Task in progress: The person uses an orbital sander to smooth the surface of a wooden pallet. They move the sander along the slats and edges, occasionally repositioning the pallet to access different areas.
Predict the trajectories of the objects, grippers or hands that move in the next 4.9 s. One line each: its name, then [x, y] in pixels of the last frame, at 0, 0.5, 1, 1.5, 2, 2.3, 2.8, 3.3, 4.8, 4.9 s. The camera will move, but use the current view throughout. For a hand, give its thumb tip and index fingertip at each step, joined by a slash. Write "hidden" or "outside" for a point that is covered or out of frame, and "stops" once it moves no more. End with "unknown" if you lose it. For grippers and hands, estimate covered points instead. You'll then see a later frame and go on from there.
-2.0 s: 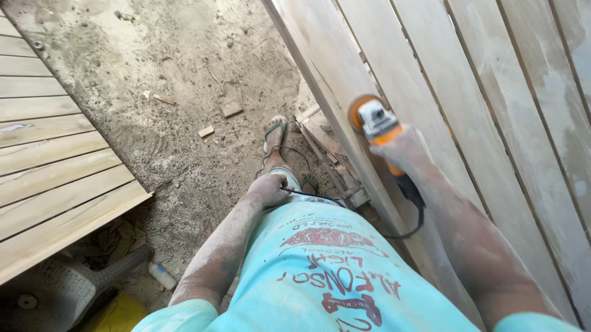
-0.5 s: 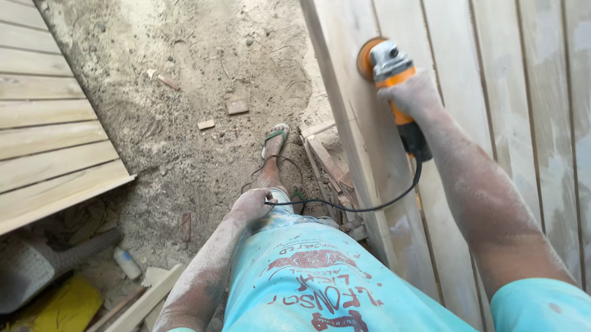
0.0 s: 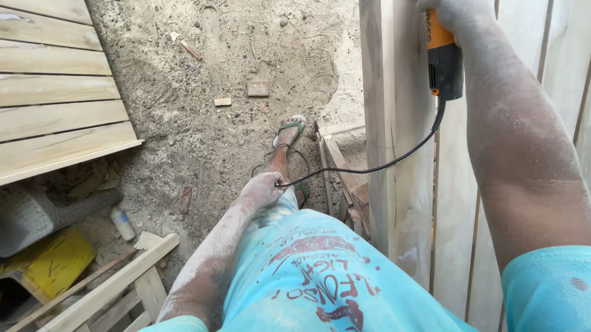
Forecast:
orange and black corded sander: [440, 28] [420, 191] [416, 305] [428, 191] [422, 284] outside outside [440, 276] outside [420, 323]
left hand: [282, 186]/[278, 186] [291, 222]/[288, 216] [314, 264]/[312, 257] [300, 236]/[284, 234] [317, 270]/[304, 268] [339, 331]/[331, 323] outside/[325, 331] [311, 299]/[299, 296] [323, 323]/[323, 313] [316, 315]/[315, 307]
right hand: [415, 18]/[440, 7] [403, 204]/[418, 203] [399, 311]/[411, 303] [410, 202]/[422, 197] [406, 296]/[416, 289] outside outside [421, 281]/[432, 274] outside [406, 331]/[415, 324]

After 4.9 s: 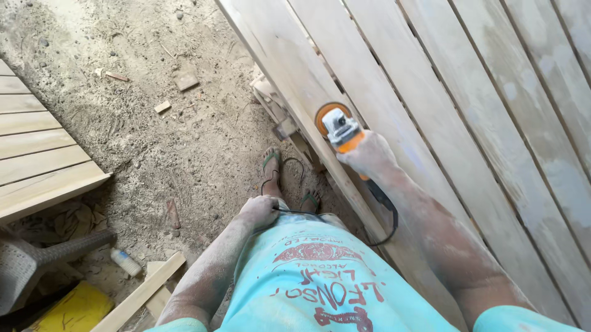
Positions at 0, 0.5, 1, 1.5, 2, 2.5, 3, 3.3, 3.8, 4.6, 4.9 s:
orange and black corded sander: [349, 141] [308, 73] [392, 217] [436, 287] [412, 231] [386, 175] [348, 100] [354, 125] [397, 209] [458, 290] [437, 257]
left hand: [276, 213]/[276, 210] [256, 174]/[254, 173] [279, 77]/[275, 72] [305, 73]/[266, 70] [303, 81]/[269, 80] [313, 93]/[272, 84] [341, 157]/[333, 113] [340, 167]/[344, 123] [382, 260]/[395, 219] outside/[456, 305] [408, 295]/[435, 271]
right hand: [339, 157]/[349, 147] [298, 92]/[312, 85] [380, 227]/[397, 223] [424, 288]/[440, 280] [397, 239]/[410, 231] [373, 187]/[386, 181] [335, 114]/[341, 107] [345, 135]/[346, 132] [387, 217]/[387, 211] [442, 295]/[441, 287] [426, 265]/[427, 259]

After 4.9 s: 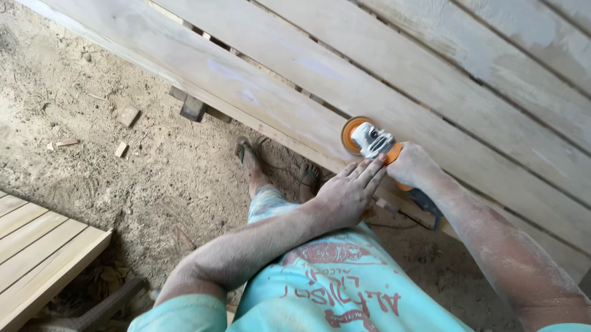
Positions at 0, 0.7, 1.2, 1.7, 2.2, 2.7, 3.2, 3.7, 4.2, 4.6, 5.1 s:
orange and black corded sander: [389, 152] [283, 80] [199, 25] [255, 60] [359, 121] [266, 68] [179, 22] [313, 91] [290, 82] [201, 27] [303, 106]
left hand: [366, 202]/[382, 166] [273, 142]/[270, 92] [209, 93]/[186, 37] [249, 127]/[240, 74] [203, 80]/[195, 77] [132, 54]/[137, 63] [125, 47]/[132, 60] [124, 49]/[131, 63] [125, 48]/[135, 62] [130, 46]/[137, 61] [128, 51]/[138, 58]
right hand: [388, 166]/[390, 160] [283, 97]/[286, 90] [193, 40]/[204, 40] [266, 75]/[264, 71] [351, 142]/[357, 128] [259, 91]/[265, 76] [183, 47]/[188, 32] [307, 109]/[316, 95] [281, 101]/[286, 83] [198, 54]/[200, 35] [293, 124]/[300, 107]

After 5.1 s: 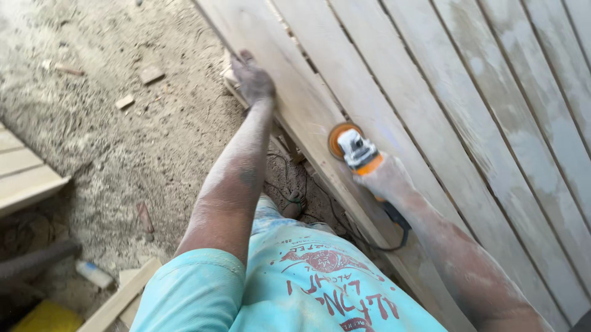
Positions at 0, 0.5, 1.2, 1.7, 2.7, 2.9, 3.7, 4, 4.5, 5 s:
orange and black corded sander: [368, 163] [371, 187] [315, 105] [394, 226] [316, 111] [355, 162] [356, 151] [333, 94] [357, 174] [422, 265]
left hand: [238, 48]/[232, 52] [236, 44]/[226, 52] [238, 45]/[225, 52] [234, 44]/[225, 48] [238, 43]/[225, 51] [236, 45]/[227, 49] [236, 47]/[227, 55] [239, 40]/[224, 48] [233, 44]/[223, 47] [221, 38]/[215, 45]
right hand: [353, 175]/[363, 162] [359, 198]/[366, 186] [305, 122]/[318, 113] [378, 227]/[391, 219] [306, 125]/[312, 112] [346, 173]/[348, 160] [342, 164]/[353, 155] [318, 117]/[325, 105] [347, 186]/[358, 170] [403, 266]/[417, 263]

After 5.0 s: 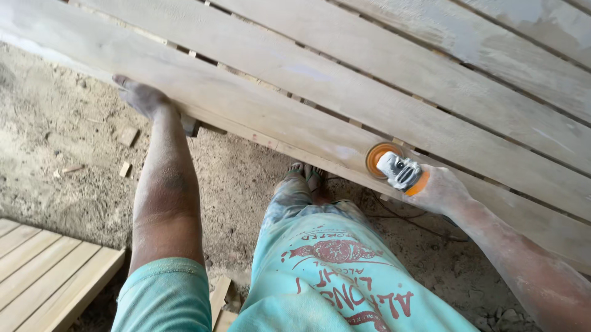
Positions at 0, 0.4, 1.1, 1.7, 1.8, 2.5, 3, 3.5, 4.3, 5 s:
orange and black corded sander: [413, 181] [321, 140] [338, 149] [507, 210] [501, 205] [347, 125] [433, 167] [467, 197] [310, 128] [502, 215]
left hand: [108, 82]/[120, 89] [117, 85]/[126, 85] [150, 94]/[146, 103] [298, 144]/[268, 155] [297, 143]/[267, 155] [292, 150]/[271, 150] [288, 152]/[266, 146] [285, 152]/[266, 148] [289, 154]/[274, 148] [282, 155]/[268, 150]
right hand: [392, 191]/[410, 180] [314, 151]/[324, 140] [334, 163]/[337, 143] [495, 224]/[501, 209] [487, 220]/[490, 204] [349, 144]/[353, 128] [427, 184]/[429, 168] [461, 215]/[459, 198] [315, 148]/[319, 134] [490, 227]/[490, 206]

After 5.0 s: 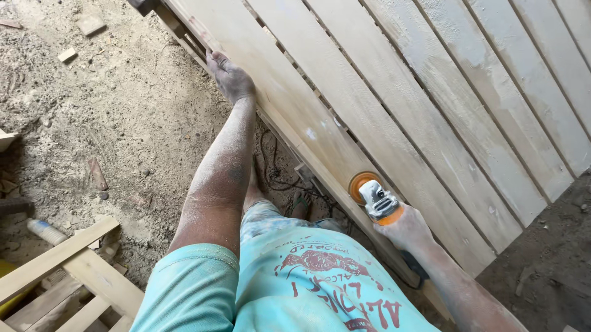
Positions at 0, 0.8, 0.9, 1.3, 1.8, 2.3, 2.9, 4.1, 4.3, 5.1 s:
orange and black corded sander: [388, 214] [279, 44] [272, 27] [339, 126] [379, 176] [281, 32] outside [315, 123] [279, 71] [310, 116]
right hand: [373, 222]/[382, 204] [267, 61]/[278, 51] [261, 44]/[272, 36] [328, 141]/[337, 129] [366, 190]/[371, 177] [272, 50]/[279, 34] [226, 14]/[232, 0] [304, 138]/[314, 128] [270, 89]/[282, 77] [297, 124]/[306, 119]

